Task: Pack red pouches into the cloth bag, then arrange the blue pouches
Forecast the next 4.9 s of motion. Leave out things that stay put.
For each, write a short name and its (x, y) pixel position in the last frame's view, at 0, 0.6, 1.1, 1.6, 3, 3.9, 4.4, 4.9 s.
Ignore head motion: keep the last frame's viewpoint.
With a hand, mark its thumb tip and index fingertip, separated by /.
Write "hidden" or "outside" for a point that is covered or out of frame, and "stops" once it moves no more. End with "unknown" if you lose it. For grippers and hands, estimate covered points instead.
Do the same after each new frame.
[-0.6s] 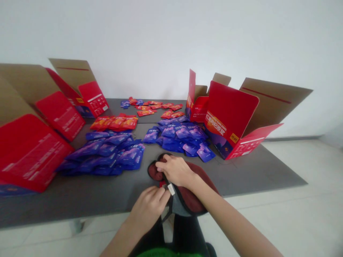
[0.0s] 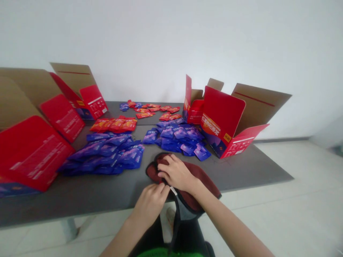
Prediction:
brown and grey cloth: (184, 188) (184, 184) (183, 176) (211, 173) (202, 171) hidden hidden (195, 164)
red drink pouch: (162, 183) (163, 178) (162, 173) (154, 173) (107, 121) (98, 126) stops
red drink pouch: (144, 115) (144, 115) (144, 115) (144, 115) (144, 115) (144, 115) (145, 115) (155, 92)
left hand: (161, 192)/(167, 195) (161, 190)/(167, 193) (164, 186)/(165, 190) (143, 187)/(146, 176) (113, 124)/(111, 124) (147, 113)/(146, 110) (145, 118)/(143, 116) (153, 94)/(144, 94)
right hand: (159, 174)/(160, 171) (163, 161)/(163, 162) (163, 157)/(163, 157) (213, 145)/(208, 146) (200, 164)/(197, 159) unknown

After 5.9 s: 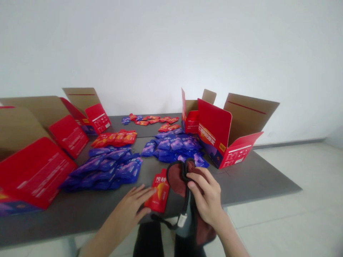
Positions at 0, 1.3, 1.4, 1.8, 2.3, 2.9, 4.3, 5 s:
brown and grey cloth: (191, 207) (180, 200) (178, 193) (181, 206) (181, 196) (181, 206) (181, 195) (181, 193)
red drink pouch: (159, 192) (156, 197) (156, 194) (158, 203) (159, 195) hidden (162, 192) (161, 193)
left hand: (146, 206)/(156, 190) (152, 220)/(162, 208) (153, 216)/(163, 207) (150, 216)/(164, 208) (154, 216)/(165, 209) (154, 214)/(163, 213) (156, 212)/(164, 210) (156, 213)/(166, 206)
right hand: (191, 181)/(186, 176) (155, 182)/(154, 181) (156, 174)/(156, 174) (158, 199)/(158, 194) (159, 181)/(160, 179) (157, 199)/(154, 191) (160, 174)/(163, 174) (158, 171)/(160, 170)

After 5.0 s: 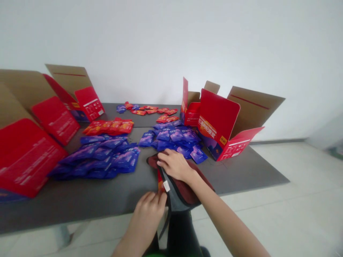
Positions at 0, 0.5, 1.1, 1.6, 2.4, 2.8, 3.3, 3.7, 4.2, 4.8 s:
brown and grey cloth: (181, 183) (183, 185) (185, 190) (185, 172) (176, 195) (175, 185) (180, 187) (181, 192) (181, 179) (184, 179)
red drink pouch: (161, 183) (162, 185) (161, 188) (163, 175) (156, 166) (152, 182) (156, 183) (160, 183) (162, 177) (164, 177)
left hand: (156, 201)/(165, 195) (156, 202)/(167, 194) (155, 203)/(166, 193) (156, 191)/(159, 191) (151, 206)/(156, 201) (153, 202)/(159, 197) (157, 200)/(165, 194) (161, 196)/(166, 197) (163, 193)/(167, 196) (164, 195)/(167, 198)
right hand: (159, 161)/(160, 160) (159, 169)/(158, 168) (159, 177)/(160, 176) (177, 144)/(175, 145) (150, 187)/(151, 185) (152, 163)/(153, 162) (156, 169)/(156, 169) (159, 170)/(161, 171) (160, 158)/(161, 158) (162, 160)/(162, 160)

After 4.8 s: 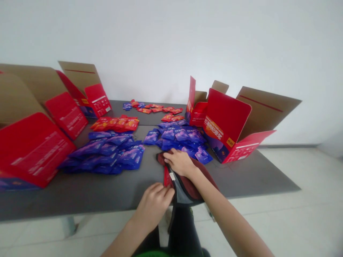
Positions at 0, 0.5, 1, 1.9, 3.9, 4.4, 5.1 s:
brown and grey cloth: (187, 180) (207, 174) (199, 180) (195, 176) hidden (198, 173) (204, 195)
red drink pouch: (168, 177) (160, 176) (161, 174) (106, 121) (98, 125) stops
red drink pouch: (167, 117) (167, 117) (167, 117) (167, 117) (168, 115) (158, 91) (162, 178)
left hand: (167, 195)/(170, 199) (150, 186)/(144, 172) (144, 190)/(156, 181) (105, 116)/(104, 114) (167, 119)/(165, 117) (151, 100)/(141, 99) (148, 196)/(159, 179)
right hand: (166, 160)/(165, 159) (205, 143)/(205, 145) (195, 154)/(192, 153) (191, 164)/(188, 160) unknown

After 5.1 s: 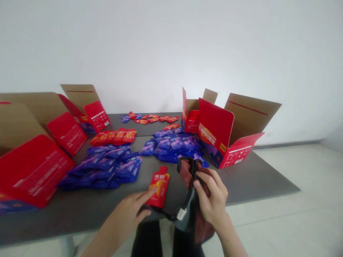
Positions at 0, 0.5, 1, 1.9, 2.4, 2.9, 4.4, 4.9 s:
brown and grey cloth: (196, 203) (178, 206) (174, 211) (180, 205) (185, 197) (179, 203) (182, 209) (191, 193)
red drink pouch: (159, 188) (159, 172) (162, 173) (166, 175) (163, 193) hidden (167, 176) (162, 185)
left hand: (146, 209)/(156, 190) (151, 207)/(158, 203) (150, 215)/(161, 215) (153, 215)/(165, 215) (160, 213)/(166, 214) (159, 214)/(165, 218) (160, 215)/(169, 215) (157, 202)/(159, 200)
right hand: (197, 181)/(194, 176) (156, 189)/(157, 189) (156, 195)/(153, 184) (164, 205)/(158, 202) (167, 173)/(167, 174) (159, 195)/(153, 184) (167, 198)/(167, 199) (183, 158)/(181, 160)

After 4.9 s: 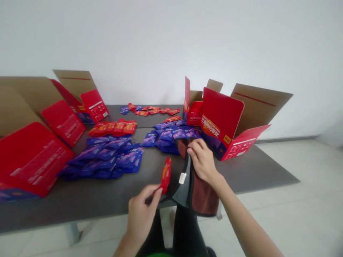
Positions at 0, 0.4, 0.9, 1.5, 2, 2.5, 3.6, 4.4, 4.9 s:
brown and grey cloth: (195, 182) (192, 185) (205, 177) (179, 199) (183, 197) (183, 186) (209, 187) (200, 184) (200, 182)
red drink pouch: (166, 175) (160, 183) (156, 179) (163, 166) (159, 186) (162, 186) (118, 109) (105, 125) (108, 124)
left hand: (161, 191)/(163, 190) (144, 196)/(151, 183) (145, 183)/(145, 181) (152, 200)/(158, 198) (155, 203)/(161, 204) (157, 200)/(163, 200) (110, 116)/(111, 119) (108, 123)/(104, 125) (109, 126)/(107, 125)
right hand: (187, 149)/(184, 151) (188, 155)/(183, 158) (214, 151)/(208, 152) (162, 187)/(162, 187) (164, 178)/(164, 178) (164, 163)/(164, 164) (214, 153)/(209, 155) (198, 160)/(193, 163) (196, 160)/(191, 164)

